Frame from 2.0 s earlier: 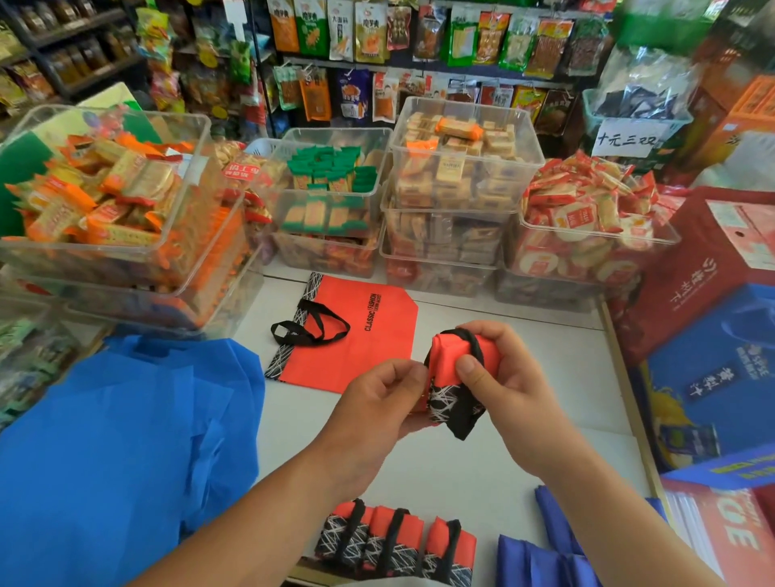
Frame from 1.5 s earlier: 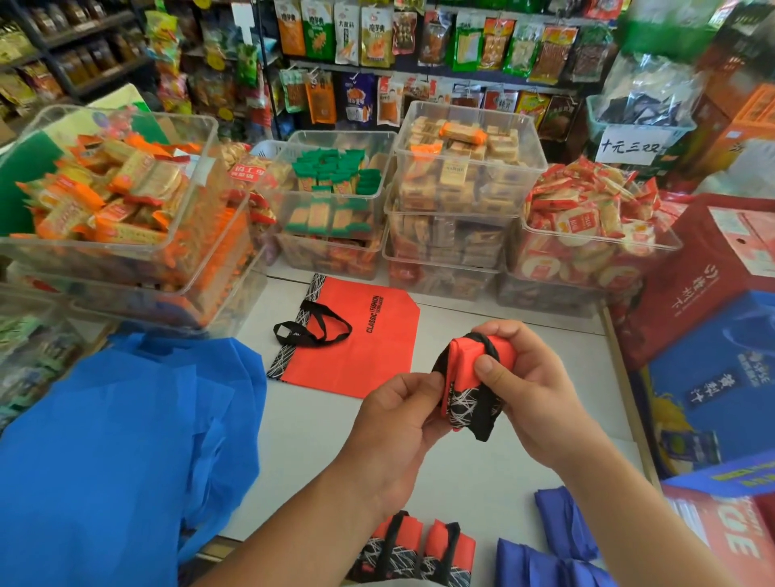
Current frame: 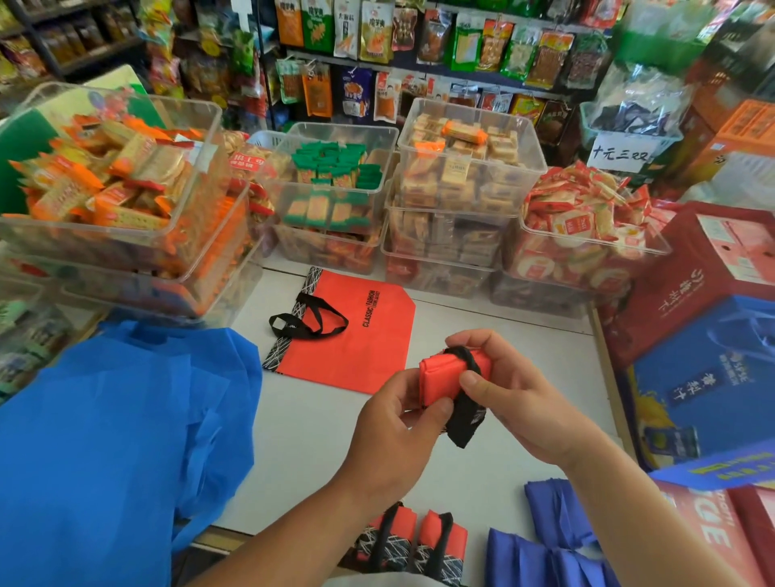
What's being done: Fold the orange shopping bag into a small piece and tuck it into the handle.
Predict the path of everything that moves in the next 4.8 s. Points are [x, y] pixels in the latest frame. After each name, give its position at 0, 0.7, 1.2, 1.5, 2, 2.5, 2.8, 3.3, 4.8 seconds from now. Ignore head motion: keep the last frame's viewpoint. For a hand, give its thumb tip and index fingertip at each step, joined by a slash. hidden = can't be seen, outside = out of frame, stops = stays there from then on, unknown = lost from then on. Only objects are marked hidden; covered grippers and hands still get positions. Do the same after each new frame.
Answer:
folded orange bag with black handles: [455, 385] [456, 441] [458, 467] [450, 478] [447, 487] [455, 495] stops
orange shopping bag with black handles: [344, 332] [344, 332] [344, 332] [344, 332] [344, 332] [344, 332] [347, 333] [363, 359] [370, 366]
left hand: [444, 403]/[443, 375] [442, 451]/[453, 420] [451, 472]/[450, 458] [424, 468]/[420, 457] [397, 460]/[400, 451] [340, 384]/[328, 367] [329, 389]/[321, 372] [361, 437]/[353, 401] [328, 350]/[316, 364]
right hand: [461, 376]/[449, 346] [461, 413]/[459, 404] [459, 448]/[463, 435] [453, 466]/[460, 444] [447, 473]/[452, 450] [395, 377]/[399, 376] [388, 346]/[409, 346] [391, 386]/[388, 386] [396, 336]/[399, 339]

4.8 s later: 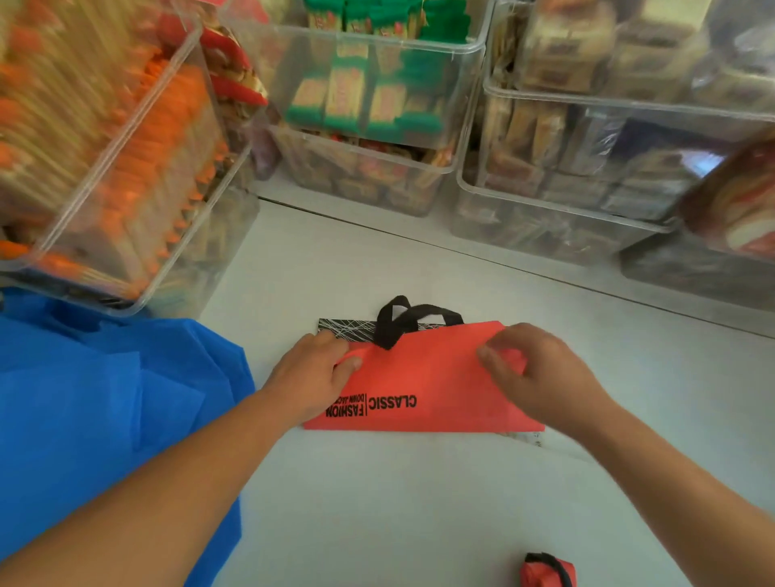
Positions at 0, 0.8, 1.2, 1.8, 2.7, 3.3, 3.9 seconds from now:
orange shopping bag with black handles: [424, 379] [437, 461] [433, 460] [422, 436] [411, 417] [407, 396] [409, 377]
left hand: [358, 357]/[338, 369] [368, 468]/[343, 497] [364, 416]/[408, 393] [330, 312]/[320, 292] [364, 472]/[378, 424] [357, 431]/[356, 426] [352, 373]/[358, 350]
right hand: [481, 353]/[483, 352] [463, 423]/[471, 379] [447, 417]/[451, 383] [423, 369]/[451, 346] [424, 412]/[437, 365] [443, 455]/[442, 419] [458, 348]/[466, 339]

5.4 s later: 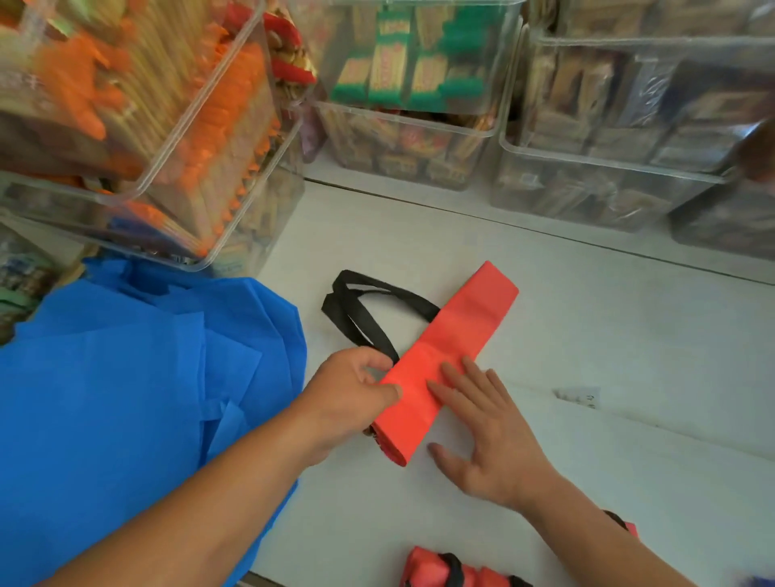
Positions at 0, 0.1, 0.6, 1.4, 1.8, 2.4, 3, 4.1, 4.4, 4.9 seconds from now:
orange shopping bag with black handles: [444, 359] [456, 356] [464, 323] [449, 308] [447, 310] [449, 312] [456, 288] [486, 327] [701, 568] hidden
left hand: [398, 382]/[401, 369] [413, 365]/[416, 382] [428, 351]/[426, 325] [432, 345]/[439, 313] [449, 359]/[465, 329] [422, 349]/[433, 319] [452, 260]/[446, 252] [466, 307]/[484, 261] [648, 519]/[662, 403] unknown
right hand: [434, 437]/[431, 386] [435, 422]/[435, 400] [460, 331]/[476, 320] [452, 269]/[470, 276] [452, 267]/[469, 271] [455, 264]/[462, 267] [471, 278]/[468, 266] [500, 282]/[502, 256] [698, 450]/[716, 422] unknown

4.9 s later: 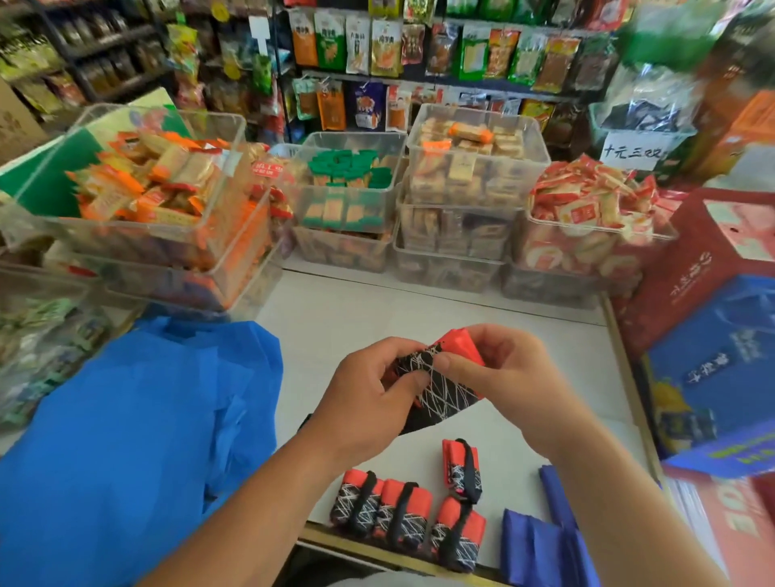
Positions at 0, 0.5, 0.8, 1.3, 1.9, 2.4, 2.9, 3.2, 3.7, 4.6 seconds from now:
orange shopping bag with black handles: [441, 380] [476, 389] [479, 404] [479, 411] [472, 355] [440, 376] [445, 403] [438, 399] [417, 419] [480, 393]
left hand: [420, 370]/[435, 349] [412, 436]/[422, 415] [381, 439]/[381, 424] [362, 405]/[360, 406] [377, 466]/[403, 418] [380, 378]/[374, 366] [345, 356]/[338, 362] [351, 393]/[348, 410] [392, 372]/[387, 387] [368, 391]/[367, 385]
right hand: [432, 360]/[440, 349] [474, 362]/[475, 368] [480, 382]/[478, 390] [480, 389]/[472, 393] [464, 332]/[468, 336] [432, 352]/[438, 367] [445, 376]/[435, 391] [436, 382]/[443, 375] [402, 431]/[403, 396] [478, 369]/[481, 376]

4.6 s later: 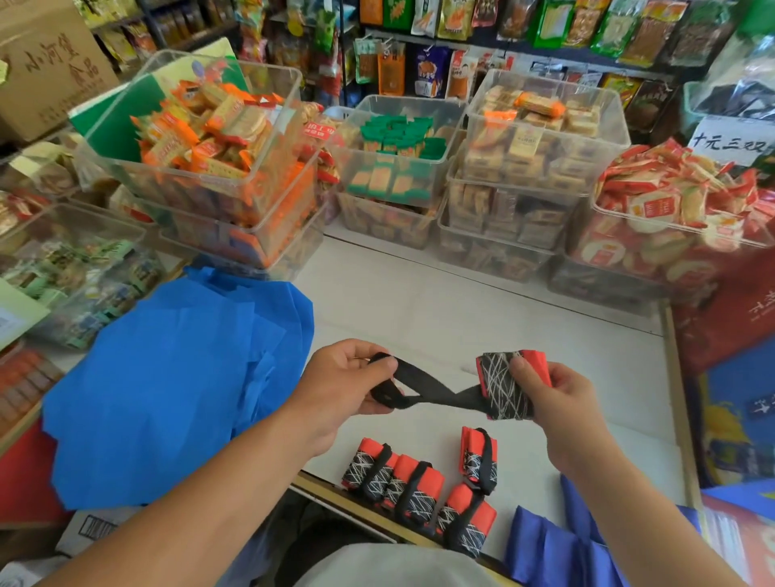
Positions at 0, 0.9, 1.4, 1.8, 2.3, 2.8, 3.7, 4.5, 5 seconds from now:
orange shopping bag with black handles: [510, 385] [456, 386] [458, 376] [450, 376] [408, 343] [391, 315] [413, 339] [456, 370] [483, 374]
left hand: [393, 365]/[393, 359] [444, 336]/[459, 328] [458, 351]/[440, 320] [452, 362]/[434, 373] [405, 349]/[402, 344] [384, 313]/[400, 293] [406, 357]/[414, 341] [448, 379]/[446, 376] [471, 401]/[473, 398]
right hand: [511, 360]/[513, 368] [443, 386]/[452, 371] [451, 375]/[469, 372] [445, 386]/[448, 374] [414, 357]/[418, 349] [404, 331]/[417, 320] [430, 324]/[433, 325] [462, 356]/[460, 351] [469, 360]/[474, 344]

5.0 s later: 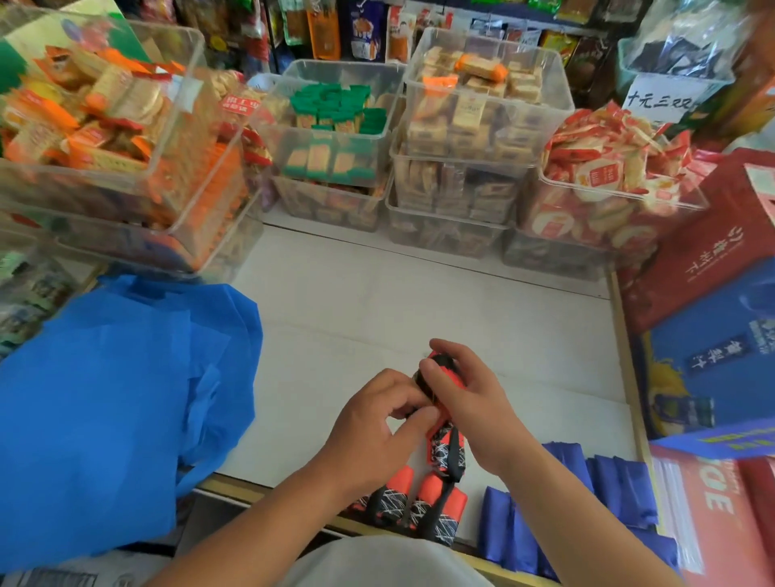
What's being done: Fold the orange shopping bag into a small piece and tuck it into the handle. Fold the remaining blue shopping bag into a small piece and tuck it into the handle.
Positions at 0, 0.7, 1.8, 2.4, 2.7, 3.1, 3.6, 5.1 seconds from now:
orange shopping bag with black handles: [440, 385] [432, 405] [412, 420] [409, 414] [406, 422] [401, 428] [375, 429] [375, 429]
blue shopping bag: [91, 430] [91, 430] [91, 430] [91, 430] [91, 430] [91, 430] [91, 430] [256, 396]
left hand: [431, 408]/[433, 404] [415, 413]/[410, 416] [386, 409]/[387, 401] [339, 468]/[328, 437] [345, 472]/[338, 442] [320, 459]/[309, 433] [150, 432]/[140, 430] [218, 426]/[218, 392]
right hand: [426, 362]/[430, 342] [442, 367]/[431, 341] [417, 419]/[425, 398] [412, 418]/[417, 386] [404, 438]/[404, 406] [397, 442]/[395, 406] [244, 421]/[251, 398] [284, 329]/[286, 291]

